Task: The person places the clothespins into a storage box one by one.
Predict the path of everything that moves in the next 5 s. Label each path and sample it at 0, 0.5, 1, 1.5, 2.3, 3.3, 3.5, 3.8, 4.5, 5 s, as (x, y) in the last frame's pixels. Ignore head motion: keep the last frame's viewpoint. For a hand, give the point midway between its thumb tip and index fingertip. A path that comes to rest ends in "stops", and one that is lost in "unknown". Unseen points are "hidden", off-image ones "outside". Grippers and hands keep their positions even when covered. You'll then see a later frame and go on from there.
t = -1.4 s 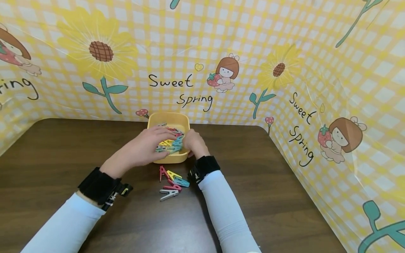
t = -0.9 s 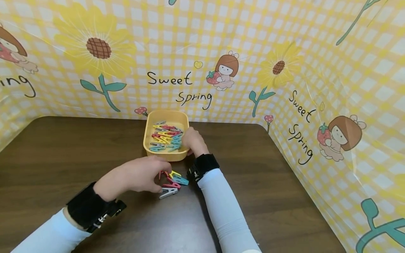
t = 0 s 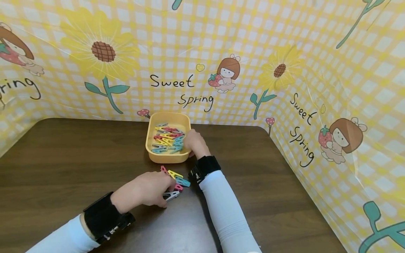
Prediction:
gray clothespin: (171, 195) (172, 198) (173, 199) (174, 198) (174, 188) (161, 122) stops
left hand: (163, 201) (162, 201) (163, 200) (164, 199) (165, 190) (151, 122) (152, 125) (154, 130) (156, 131) (159, 127)

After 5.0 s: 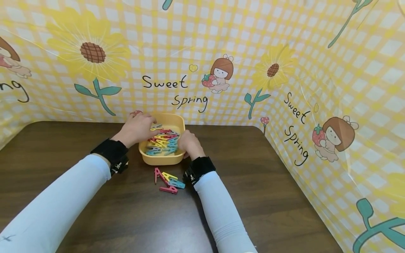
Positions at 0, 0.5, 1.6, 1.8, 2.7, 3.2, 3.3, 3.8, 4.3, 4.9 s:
red clothespin: (158, 175) (158, 175) (158, 175) (158, 176) (143, 180) (146, 182) (146, 182) (149, 181) (152, 180) (151, 169)
left hand: (153, 129) (150, 124) (151, 180) (152, 183) (139, 186) (143, 184) (145, 184) (145, 188) (151, 187) (151, 170)

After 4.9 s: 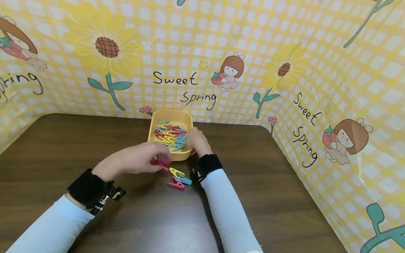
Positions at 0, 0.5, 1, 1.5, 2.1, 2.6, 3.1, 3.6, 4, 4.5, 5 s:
red clothespin: (160, 164) (159, 130) (158, 136) (157, 141) stops
left hand: (160, 165) (154, 132) (155, 134) (158, 138) (167, 126) (165, 137) (166, 164) (169, 182) (168, 187) (165, 188) (164, 182)

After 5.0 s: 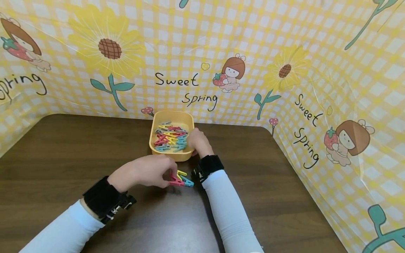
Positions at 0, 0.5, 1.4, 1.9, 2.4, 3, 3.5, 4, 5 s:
red clothespin: (177, 181) (174, 159) (178, 145) (185, 149) stops
yellow clothespin: (180, 174) (180, 174) (180, 174) (180, 174) (180, 174) (180, 174) (180, 174) (180, 174) (173, 177)
left hand: (166, 182) (165, 159) (167, 148) (178, 148) (177, 143) (171, 147) (171, 167) (175, 180) (169, 181)

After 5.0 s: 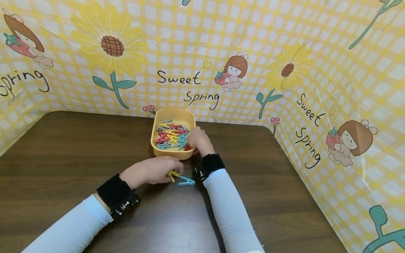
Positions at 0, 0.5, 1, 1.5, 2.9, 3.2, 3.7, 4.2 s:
yellow clothespin: (174, 175) (174, 176) (175, 176) (174, 155) hidden (165, 122) stops
left hand: (170, 179) (170, 179) (171, 178) (174, 155) (165, 121) (164, 114) (149, 123) (152, 130)

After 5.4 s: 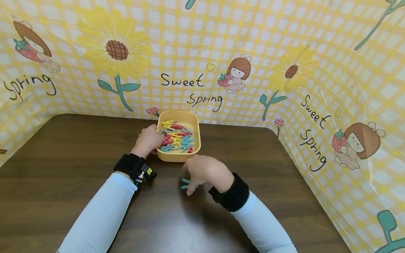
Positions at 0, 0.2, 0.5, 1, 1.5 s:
blue clothespin: (187, 183) (187, 183) (184, 187) (180, 182) (188, 119)
right hand: (180, 183) (181, 187) (181, 185) (176, 184) (187, 118)

